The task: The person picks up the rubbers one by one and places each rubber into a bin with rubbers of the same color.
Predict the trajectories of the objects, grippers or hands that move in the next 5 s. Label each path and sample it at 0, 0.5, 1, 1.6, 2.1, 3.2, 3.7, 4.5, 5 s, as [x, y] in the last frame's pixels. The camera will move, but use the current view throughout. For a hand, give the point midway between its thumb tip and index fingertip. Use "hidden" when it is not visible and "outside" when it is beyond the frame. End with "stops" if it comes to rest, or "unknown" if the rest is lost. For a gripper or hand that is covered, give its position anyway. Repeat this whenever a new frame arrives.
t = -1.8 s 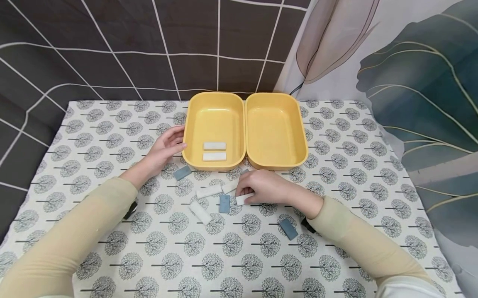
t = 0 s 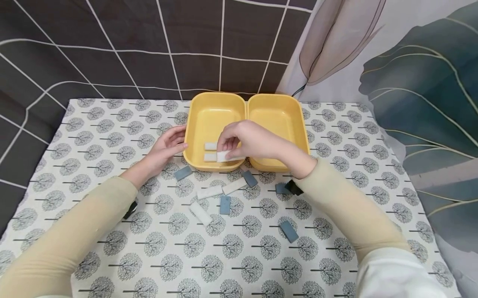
white rectangular eraser: [227, 156] [225, 141] [220, 132] [217, 135] stops
right hand: [225, 156] [220, 139] [216, 129] [213, 132] [213, 133] [213, 133] [214, 133] [213, 130] [210, 123]

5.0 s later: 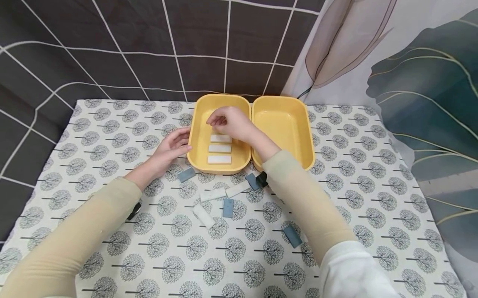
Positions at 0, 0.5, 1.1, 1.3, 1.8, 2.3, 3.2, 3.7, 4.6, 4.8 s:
right hand: [214, 125] [216, 128] [225, 148] [228, 156] [235, 175] [241, 188] [238, 191] stops

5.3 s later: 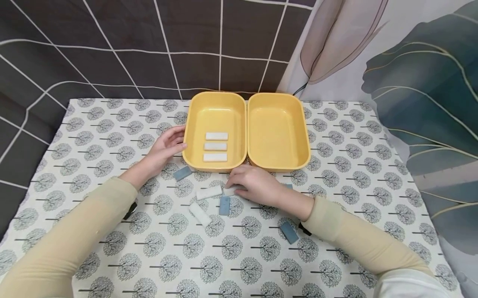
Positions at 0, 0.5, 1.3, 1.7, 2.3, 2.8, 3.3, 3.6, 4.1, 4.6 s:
white rectangular eraser: [233, 190] [231, 191] [219, 166] [216, 148] [218, 124] [224, 115] [226, 112] [226, 115] [225, 120] [223, 122]
right hand: [233, 191] [230, 194] [219, 167] [215, 147] [216, 121] [223, 112] [224, 110] [224, 112] [224, 117] [222, 118]

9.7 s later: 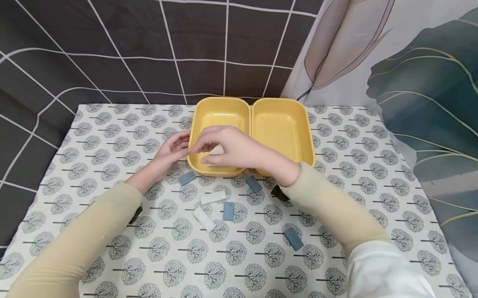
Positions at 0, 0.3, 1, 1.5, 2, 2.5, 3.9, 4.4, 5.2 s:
right hand: [199, 157] [201, 175] [208, 199] [209, 205] [208, 203] [207, 202] [209, 203] [208, 205] [205, 205]

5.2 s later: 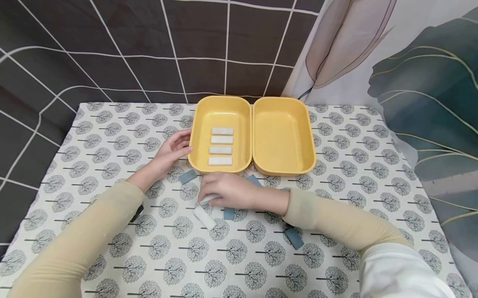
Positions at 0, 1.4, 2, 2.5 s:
white rectangular eraser: [211, 198] [215, 151] [219, 135] [222, 121]
right hand: [206, 204] [210, 151] [215, 133] [218, 119]

